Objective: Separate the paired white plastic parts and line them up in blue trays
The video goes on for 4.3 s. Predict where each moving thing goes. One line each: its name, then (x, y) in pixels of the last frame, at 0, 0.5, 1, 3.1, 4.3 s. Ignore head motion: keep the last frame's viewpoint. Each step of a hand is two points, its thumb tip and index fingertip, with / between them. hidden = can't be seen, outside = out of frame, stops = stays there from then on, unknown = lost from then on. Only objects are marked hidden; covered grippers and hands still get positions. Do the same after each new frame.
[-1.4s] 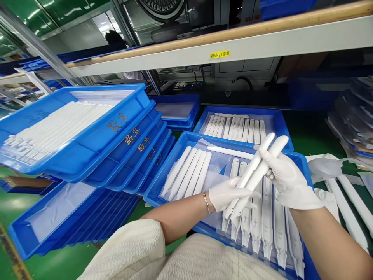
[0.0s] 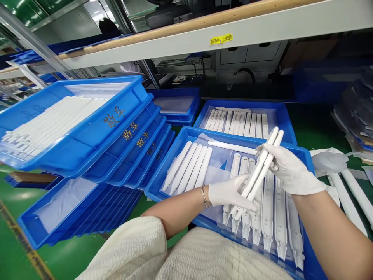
long white plastic part: (256, 171) (258, 163) (262, 161) (216, 180) (214, 197)
long white plastic part: (262, 173) (265, 168) (243, 175) (220, 195) (219, 205)
long white plastic part: (196, 169) (196, 169) (196, 169) (196, 169) (197, 177)
long white plastic part: (203, 169) (203, 169) (203, 169) (203, 169) (204, 180)
left hand: (262, 215)/(264, 186) (258, 203)/(254, 188) (258, 190)/(253, 181) (223, 177)/(217, 171) (215, 240)/(202, 222)
right hand: (262, 144)/(258, 152) (263, 146)/(260, 147) (278, 136)/(277, 137) (222, 153)/(229, 148) (203, 146)/(207, 146)

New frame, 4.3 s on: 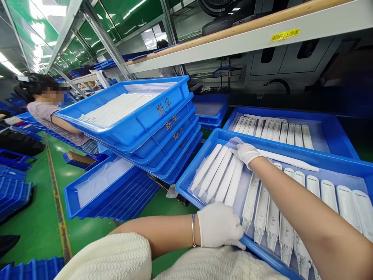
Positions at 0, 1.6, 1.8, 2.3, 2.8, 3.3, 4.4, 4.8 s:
long white plastic part: (227, 179) (286, 157) (295, 159) (307, 155) (285, 160) (301, 168) (297, 160) (294, 166)
long white plastic part: (234, 183) (300, 166) (309, 169) (319, 171) (309, 171) (310, 174) (303, 164) (300, 171)
left hand: (248, 258)/(229, 231) (301, 197)/(302, 184) (301, 202)/(302, 188) (304, 191)/(297, 186) (297, 194)/(298, 181) (305, 203)/(307, 197) (297, 197)/(288, 182) (309, 203)/(305, 190)

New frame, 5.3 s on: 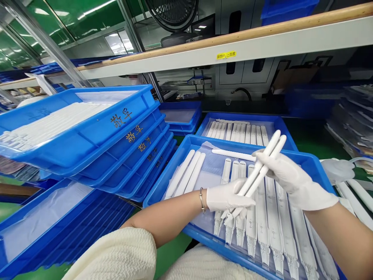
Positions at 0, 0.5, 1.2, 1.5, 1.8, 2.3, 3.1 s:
long white plastic part: (256, 171) (257, 170) (254, 174) (251, 168) (242, 157) (243, 159) (236, 157)
long white plastic part: (263, 174) (265, 173) (262, 178) (259, 171) (248, 159) (248, 162) (243, 160)
left hand: (261, 210)/(255, 195) (258, 199)/(248, 190) (258, 193)/(251, 195) (259, 196)/(249, 188) (253, 187)/(245, 180) (257, 195)/(247, 183) (252, 182)/(248, 184)

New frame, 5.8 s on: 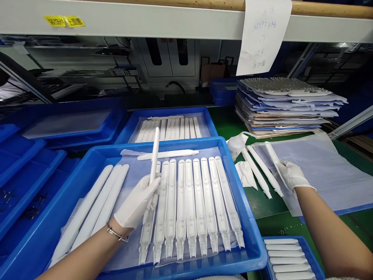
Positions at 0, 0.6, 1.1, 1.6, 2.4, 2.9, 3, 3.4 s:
long white plastic part: (153, 167) (131, 172) (125, 186) (87, 218) (114, 226) (93, 237) stops
long white plastic part: (279, 166) (244, 166) stops
long white plastic part: (98, 207) (98, 207) (98, 207) (98, 207) (98, 207) (98, 207) (98, 207) (88, 211)
long white plastic part: (111, 202) (111, 202) (111, 202) (111, 202) (111, 202) (111, 202) (111, 202) (102, 213)
left hand: (165, 176)/(161, 182) (160, 177)/(160, 180) (165, 195)/(161, 189) (151, 198)/(147, 209) (146, 214)/(150, 198) (103, 248)/(93, 264) (103, 245)/(89, 265) (92, 239)/(92, 248)

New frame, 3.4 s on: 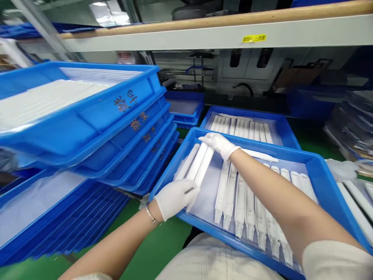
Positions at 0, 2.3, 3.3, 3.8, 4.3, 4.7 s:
long white plastic part: (194, 169) (260, 169) (271, 166) (271, 166) (267, 166) (265, 166)
long white plastic part: (201, 174) (272, 180) (276, 169) (275, 172) (272, 169) (270, 166)
left hand: (197, 189)/(193, 194) (253, 244)/(264, 225) (281, 203)/(278, 184) (283, 201)/(277, 188) (282, 198)/(269, 189) (279, 212)/(268, 178)

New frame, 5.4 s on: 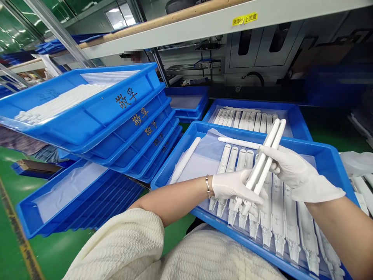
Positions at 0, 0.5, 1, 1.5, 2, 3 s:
long white plastic part: (261, 159) (255, 151) (281, 172) (269, 156) (265, 155) (204, 168)
long white plastic part: (268, 161) (263, 152) (288, 178) (282, 161) (278, 162) (211, 170)
left hand: (268, 209)/(269, 193) (262, 201)/(260, 186) (256, 233)/(257, 205) (263, 192)/(254, 178) (259, 188)/(253, 176) (211, 175)/(209, 171)
right hand: (259, 148)/(264, 157) (238, 175)/(244, 176) unknown

